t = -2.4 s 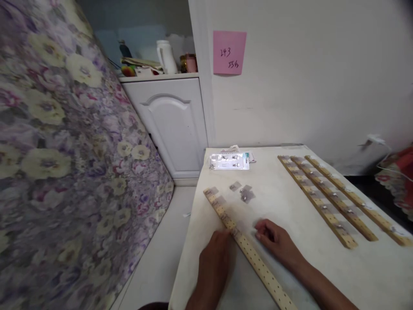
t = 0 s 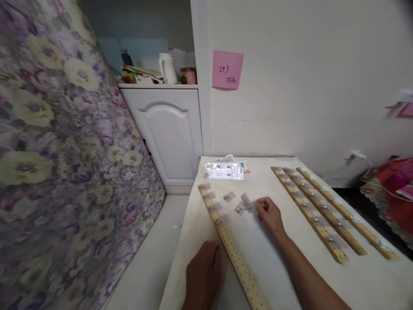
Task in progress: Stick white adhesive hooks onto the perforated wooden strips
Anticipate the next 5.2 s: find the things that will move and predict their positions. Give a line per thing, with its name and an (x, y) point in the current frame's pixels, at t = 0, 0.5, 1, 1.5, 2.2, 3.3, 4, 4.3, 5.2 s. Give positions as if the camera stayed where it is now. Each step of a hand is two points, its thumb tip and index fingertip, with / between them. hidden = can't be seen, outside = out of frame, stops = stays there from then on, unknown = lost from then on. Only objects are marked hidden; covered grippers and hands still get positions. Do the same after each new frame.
clear adhesive hook: (252, 207) (234, 230) (231, 236) (228, 240) stops
left hand: (216, 251)/(222, 250) (216, 253)/(223, 249) (219, 257)/(223, 244) (218, 260)/(224, 243) (217, 260)/(224, 242) (220, 258)/(225, 241) (217, 258)/(225, 243) (217, 257)/(225, 242) (216, 253)/(219, 239)
right hand: (258, 205)/(258, 204) (240, 224)/(241, 223) (234, 232)/(236, 230) (234, 237)/(235, 232) (234, 237)/(235, 233) (235, 237)/(235, 232) (231, 234)/(235, 231) (230, 235)/(234, 232) (246, 201)/(247, 199)

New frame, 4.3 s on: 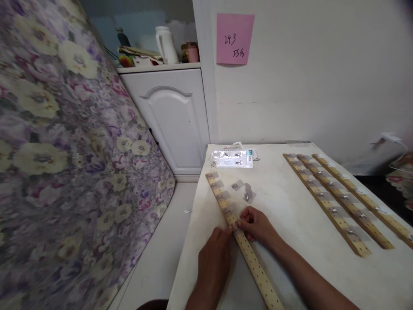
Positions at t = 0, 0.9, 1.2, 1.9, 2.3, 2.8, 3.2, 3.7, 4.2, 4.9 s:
clear adhesive hook: (248, 189) (248, 189) (248, 189) (262, 201) (258, 212) (246, 243) (249, 247) stops
left hand: (226, 243)/(233, 229) (224, 240)/(227, 226) (225, 238)/(228, 227) (225, 240)/(229, 232) (224, 242)/(230, 235) (225, 248)/(231, 242) (232, 257)/(238, 253) (238, 268)/(242, 251) stops
right hand: (238, 223)/(242, 220) (255, 190)/(255, 188) (247, 186)/(250, 187) (268, 196)/(269, 197) (264, 208)/(264, 202) (252, 240)/(250, 230) (257, 246)/(255, 237) (258, 247)/(255, 238) (259, 247)/(255, 238) (255, 245)/(256, 239)

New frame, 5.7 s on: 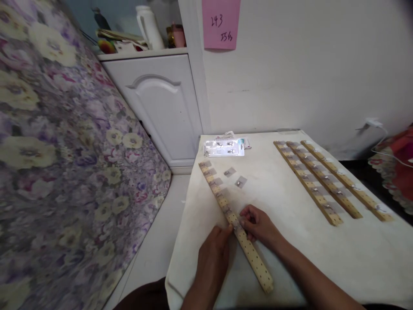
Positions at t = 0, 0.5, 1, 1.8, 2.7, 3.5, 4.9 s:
clear adhesive hook: (240, 182) (240, 182) (238, 183) hidden (254, 242) (249, 246) (248, 246)
left hand: (223, 242)/(233, 228) (223, 239)/(231, 226) (223, 237)/(228, 226) (223, 233)/(229, 225) (236, 258)/(241, 252) (237, 259)/(246, 248) (237, 258)/(247, 251)
right hand: (241, 223)/(242, 218) (244, 219)/(243, 214) (246, 181)/(245, 179) unknown

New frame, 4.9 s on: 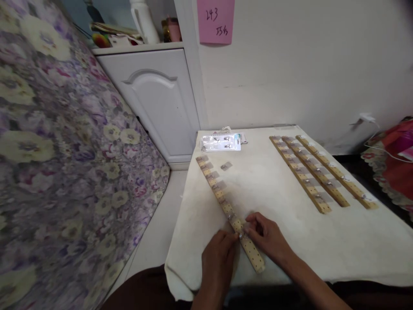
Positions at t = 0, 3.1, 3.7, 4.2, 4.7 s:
clear adhesive hook: (226, 166) (227, 164) (275, 226) (270, 270) (270, 271)
right hand: (247, 229)/(247, 225) (234, 166)/(233, 166) (277, 219)/(270, 212) (267, 251)/(262, 245) (266, 252)/(263, 247)

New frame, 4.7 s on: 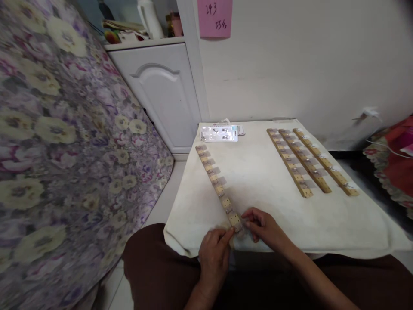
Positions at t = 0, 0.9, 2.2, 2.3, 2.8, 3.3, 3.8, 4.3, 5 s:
perforated wooden strip: (218, 188) (218, 188) (218, 188) (218, 188) (218, 188) (221, 187) (222, 188) (226, 190) (236, 192)
clear adhesive hook: (239, 228) (240, 229) (253, 246) stops
left hand: (224, 242)/(234, 229) (224, 240)/(235, 229) (223, 241)/(233, 234) (223, 245)/(234, 236) (229, 252)/(241, 237) (237, 252)/(246, 236) (236, 246)/(245, 234) stops
right hand: (245, 223)/(244, 220) (243, 223)/(243, 220) (260, 243)/(258, 243) (258, 248)/(252, 243) (258, 247)/(250, 236) (258, 240)/(254, 232) (250, 234)/(254, 233) (259, 235)/(263, 236) (288, 250)/(286, 243)

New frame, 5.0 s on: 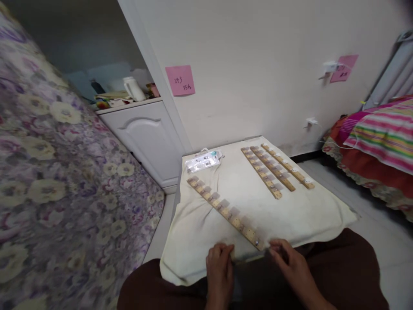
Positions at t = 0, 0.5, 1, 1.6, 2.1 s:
right hand: (270, 252)/(269, 246) (268, 250)/(264, 249) (261, 244)/(261, 246) (260, 245)/(261, 245) (256, 248)/(253, 242)

